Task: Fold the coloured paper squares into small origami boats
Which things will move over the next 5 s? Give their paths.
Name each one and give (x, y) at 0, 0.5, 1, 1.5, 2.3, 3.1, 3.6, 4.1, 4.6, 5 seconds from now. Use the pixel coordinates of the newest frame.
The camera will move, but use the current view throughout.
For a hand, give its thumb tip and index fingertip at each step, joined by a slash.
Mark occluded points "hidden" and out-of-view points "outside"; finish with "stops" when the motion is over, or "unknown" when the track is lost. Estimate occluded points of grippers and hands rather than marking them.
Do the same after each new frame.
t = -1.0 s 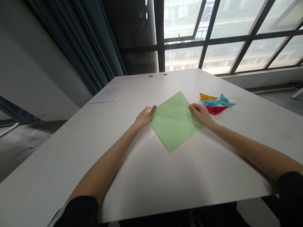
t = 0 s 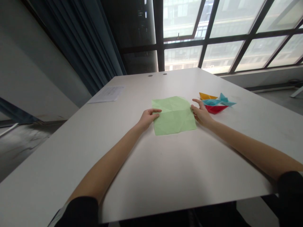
green paper square: (174, 116) (173, 118) (173, 121) (174, 118) (174, 120) (176, 120) (173, 119) (173, 124) (173, 124) (173, 122)
left hand: (160, 116)/(162, 111) (160, 114)/(159, 109) (161, 114)/(160, 112) (166, 113)/(165, 113) (166, 113)/(166, 113) (171, 115)/(170, 115) (169, 119)/(167, 109) (169, 125)/(171, 120) (173, 127)/(171, 118) (169, 121)/(167, 119)
right hand: (190, 106)/(192, 100) (185, 113)/(184, 109) (185, 113)/(185, 111) (184, 111)/(184, 110) (181, 115)/(182, 108) (189, 105)/(180, 113) (181, 118)/(178, 110) (181, 122)/(176, 121) (178, 128)/(175, 121) (180, 126)/(176, 126)

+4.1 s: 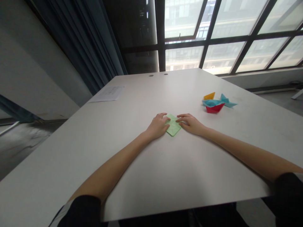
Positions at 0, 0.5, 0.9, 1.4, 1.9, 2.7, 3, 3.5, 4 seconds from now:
left hand: (169, 125)/(170, 120) (173, 128)/(170, 119) (169, 121)/(167, 119) (173, 130)/(173, 126) (176, 128)/(170, 118) (172, 129)/(167, 118) (169, 124)/(165, 116) (164, 122)/(165, 116) (169, 124)/(168, 123)
right hand: (180, 123)/(175, 122) (178, 129)/(174, 121) (179, 127)/(175, 126) (179, 125)/(174, 120) (178, 128)/(174, 118) (184, 120)/(181, 116) (184, 120)/(182, 117) (185, 120)/(182, 119) (181, 123)/(179, 121)

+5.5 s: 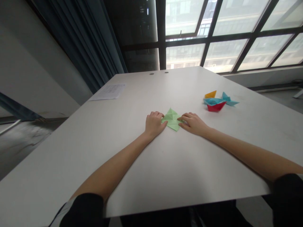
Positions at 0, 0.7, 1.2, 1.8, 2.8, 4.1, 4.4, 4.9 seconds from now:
green paper square: (172, 119) (173, 120) (174, 120) (172, 120) (175, 106) (172, 121) (172, 120) (171, 122)
left hand: (167, 121)/(164, 117) (168, 125)/(170, 125) (169, 125)/(172, 123) (163, 117)/(160, 121) (166, 113)/(161, 109) (165, 121)/(165, 116) (164, 121)/(163, 116) (159, 121)/(165, 122)
right hand: (180, 124)/(178, 121) (180, 124)/(176, 122) (183, 127)/(175, 130) (182, 128)/(175, 130) (178, 119)/(183, 111) (181, 121)/(179, 115) (181, 121)/(180, 116) (186, 121)/(179, 123)

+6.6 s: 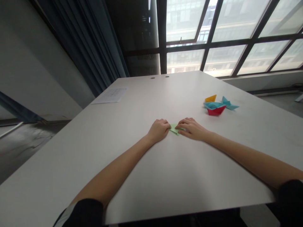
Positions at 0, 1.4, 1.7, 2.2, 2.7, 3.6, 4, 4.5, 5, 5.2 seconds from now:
green paper square: (174, 129) (175, 119) (176, 118) (175, 125) (176, 126) (176, 125) (178, 125) (180, 126) (175, 127) (175, 129)
left hand: (168, 128)/(171, 129) (171, 124)/(171, 123) (178, 130)/(178, 129) (174, 123)/(172, 120) (176, 124)/(174, 125) (173, 127)/(173, 120) (176, 127)/(176, 121) (176, 128)/(176, 121) (167, 126)/(174, 121) (168, 128)/(174, 125)
right hand: (179, 133)/(176, 129) (179, 123)/(176, 121) (179, 122)/(178, 118) (178, 128)/(175, 125) (177, 126)/(176, 125) (181, 130)/(176, 124) (181, 128)/(179, 122) (185, 126)/(181, 121) (181, 126)/(178, 122) (182, 129)/(178, 126)

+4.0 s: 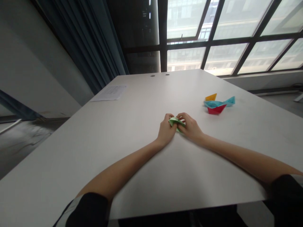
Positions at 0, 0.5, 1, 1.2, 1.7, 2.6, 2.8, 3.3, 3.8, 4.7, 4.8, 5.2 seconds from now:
left hand: (174, 124)/(174, 118) (175, 126)/(174, 119) (165, 123)/(172, 119) (166, 125)/(173, 123) (171, 128)/(174, 126) (175, 134)/(174, 121) (175, 135)/(174, 122) (174, 134)/(172, 129) (169, 128)/(171, 127) (169, 126)/(175, 126) stops
right hand: (180, 125)/(177, 119) (184, 123)/(180, 118) (179, 124)/(176, 119) (180, 126)/(176, 124) (180, 127)/(176, 126) (180, 130)/(177, 127) (180, 132)/(177, 127) (180, 130)/(177, 128) (181, 130)/(177, 127) (181, 124)/(176, 124) stops

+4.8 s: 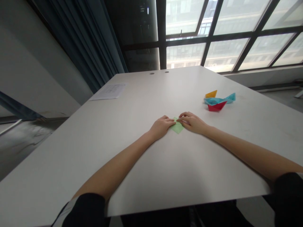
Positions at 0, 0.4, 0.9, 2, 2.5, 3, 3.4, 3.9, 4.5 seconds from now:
green paper square: (177, 125) (177, 126) (176, 126) (176, 118) (175, 121) (176, 125) stops
left hand: (171, 125)/(176, 124) (170, 125)/(176, 125) (165, 124)/(173, 120) (169, 118)/(170, 118) (169, 122)/(170, 121) (169, 123)/(173, 124) (175, 130)/(174, 126) (177, 130)/(176, 128) (177, 129)/(175, 129)
right hand: (182, 122)/(177, 122) (181, 123)/(177, 122) (182, 123)/(177, 121) (186, 118)/(181, 116) (183, 122)/(181, 121) (183, 123)/(179, 122) (182, 126)/(179, 124) (181, 126)/(179, 126) (182, 126)/(178, 127)

